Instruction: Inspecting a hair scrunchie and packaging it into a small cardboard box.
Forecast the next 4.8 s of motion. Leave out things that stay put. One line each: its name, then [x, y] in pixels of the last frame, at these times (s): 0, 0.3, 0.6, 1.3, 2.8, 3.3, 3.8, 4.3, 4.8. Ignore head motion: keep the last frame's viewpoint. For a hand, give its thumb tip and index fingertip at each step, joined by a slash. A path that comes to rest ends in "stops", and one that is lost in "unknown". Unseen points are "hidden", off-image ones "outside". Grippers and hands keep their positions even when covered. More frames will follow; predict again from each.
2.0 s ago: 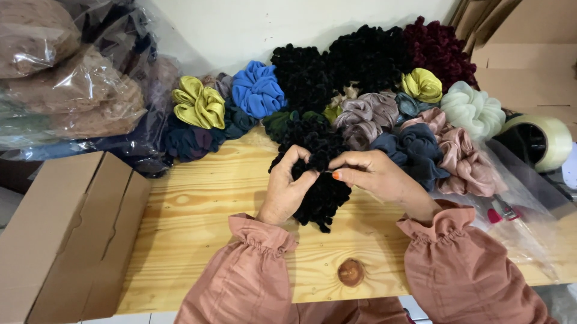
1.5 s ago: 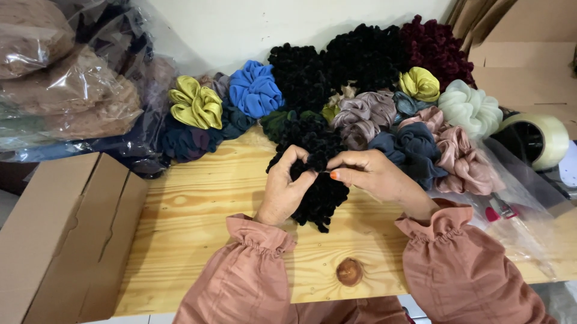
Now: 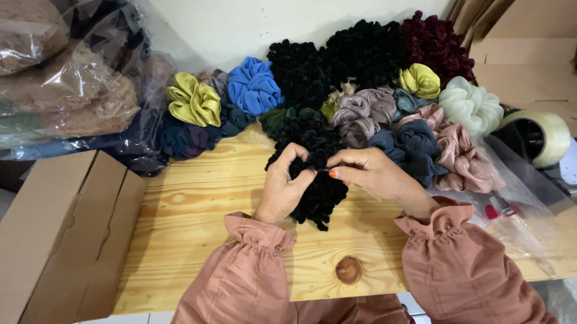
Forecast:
black fluffy scrunchie: [312, 174] [312, 174] [314, 173] [317, 171] [309, 162] [309, 165] [311, 170] stops
black thread snips: [328, 169] [328, 169] [331, 166] [332, 165] [341, 159] stops
left hand: [312, 169]/[307, 162] [313, 169]/[308, 162] [312, 168]/[307, 159] [311, 171]/[304, 155] [303, 166]/[293, 149] [307, 165]/[294, 152] [311, 158]/[296, 157] [316, 162]/[297, 156] [316, 162]/[297, 147]
right hand: [332, 171]/[323, 167] [331, 171]/[321, 166] [336, 167]/[323, 162] [339, 166]/[326, 163] [345, 161]/[331, 152] stops

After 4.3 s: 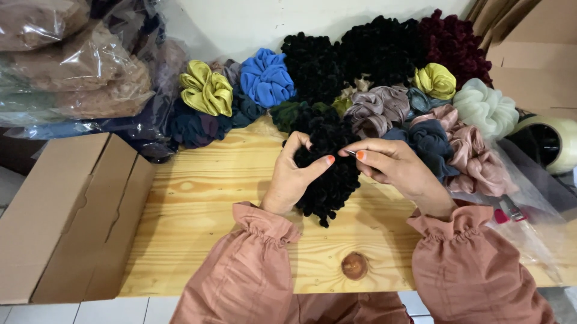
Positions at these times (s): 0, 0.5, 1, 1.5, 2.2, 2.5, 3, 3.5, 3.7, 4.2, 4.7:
black fluffy scrunchie: [325, 168] [324, 167] [327, 171] [327, 172] [326, 165] [326, 170] [322, 162] [319, 155] [307, 137] [314, 152] [318, 160]
black thread snips: [354, 153] [353, 153] [353, 154] [354, 154] [356, 151] [357, 152] [356, 153] [353, 151] [342, 143] [347, 154] [350, 154]
left hand: [329, 157]/[310, 149] [329, 156]/[310, 141] [327, 153]/[309, 140] [323, 148]/[313, 140] [323, 155]/[314, 141] [319, 144]/[311, 142] [319, 155]/[315, 143] [323, 146]/[312, 145] [313, 149]/[303, 139] [309, 156]/[296, 141] [313, 157]/[306, 129]
right hand: [359, 156]/[345, 150] [358, 155]/[345, 149] [358, 156]/[346, 151] [359, 155]/[345, 152] [360, 153]/[346, 149] [361, 152]/[346, 151] [361, 155]/[347, 152] [357, 152]/[344, 151] [346, 145]/[332, 142] [353, 158]/[337, 154] [344, 163]/[341, 172]

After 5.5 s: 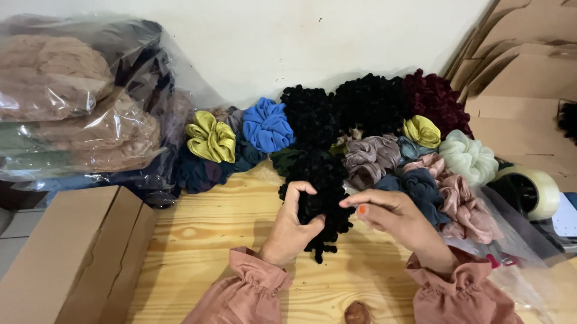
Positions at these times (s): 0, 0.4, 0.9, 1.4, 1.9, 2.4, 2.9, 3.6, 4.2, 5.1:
left hand: [320, 213]/[311, 190] [321, 215]/[319, 198] [324, 210]/[312, 208] [325, 218]/[317, 211] [319, 217]/[311, 199] [321, 218]/[313, 200] [319, 212]/[311, 204] [318, 213]/[313, 176] [326, 217]/[318, 200] [321, 210]/[325, 220]

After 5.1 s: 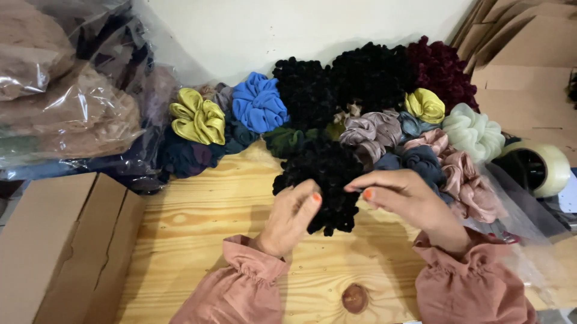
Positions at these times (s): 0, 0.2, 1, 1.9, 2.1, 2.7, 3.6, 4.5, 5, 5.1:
black fluffy scrunchie: [321, 184] [317, 183] [323, 188] [324, 194] [324, 192] [323, 192] [329, 194] [332, 192] [338, 198] [338, 198]
black thread snips: [362, 191] [355, 202] [364, 184] [356, 184] [361, 181] [360, 190] [383, 180] [370, 179] stops
left hand: [317, 194]/[321, 205] [325, 198]/[315, 203] [321, 209]/[324, 178] [332, 211]/[328, 207] [329, 205]/[336, 183] [325, 202]/[332, 171] [325, 201]/[321, 152] [325, 206]/[317, 199] [327, 213]/[340, 188] [324, 211]/[335, 184]
right hand: [363, 189]/[347, 184] [355, 200]/[340, 194] [369, 185]/[354, 180] [364, 184]/[346, 175] [367, 182]/[350, 173] [364, 188]/[349, 185] [388, 182]/[367, 175] [375, 180]/[359, 177] stops

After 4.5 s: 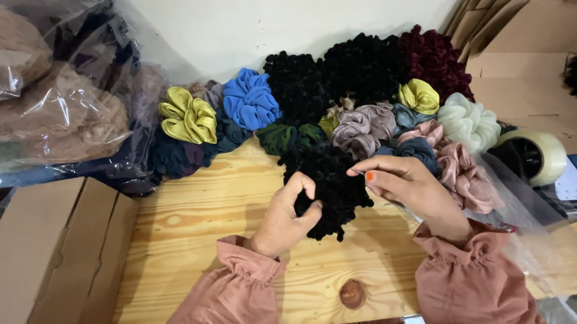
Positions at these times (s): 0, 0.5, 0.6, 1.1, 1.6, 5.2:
black fluffy scrunchie: [326, 189] [332, 194] [332, 195] [305, 194] [311, 217] [290, 193]
black thread snips: [363, 174] [360, 174] [362, 174] [389, 223] hidden hidden
flat unfolded cardboard box: [523, 79] [523, 79] [523, 79] [523, 79] [523, 79] [510, 88]
left hand: [319, 203]/[311, 196] [322, 210]/[333, 185] [318, 208]/[328, 181] [303, 199]/[277, 165] [302, 196]/[305, 176] unknown
right hand: [368, 175]/[353, 172] [365, 176]/[352, 175] [366, 174]/[353, 174] [373, 226]/[366, 208] [377, 243]/[371, 221] outside

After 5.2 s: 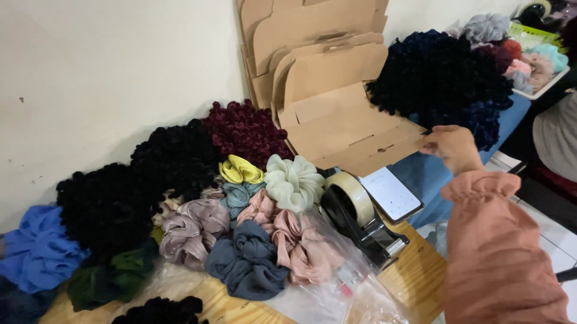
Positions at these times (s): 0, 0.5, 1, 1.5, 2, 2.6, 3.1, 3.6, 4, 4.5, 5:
black fluffy scrunchie: [162, 314] [162, 314] [162, 314] [162, 314] [162, 314] [162, 314] [162, 314] [156, 289] [235, 212] [235, 221] [165, 281]
flat unfolded cardboard box: [345, 112] [359, 80] hidden outside outside outside outside outside outside outside outside
right hand: [446, 134]/[435, 125] [470, 72]/[464, 62] [491, 15]/outside outside/[307, 318] outside outside outside outside [234, 292]/[239, 242] outside outside

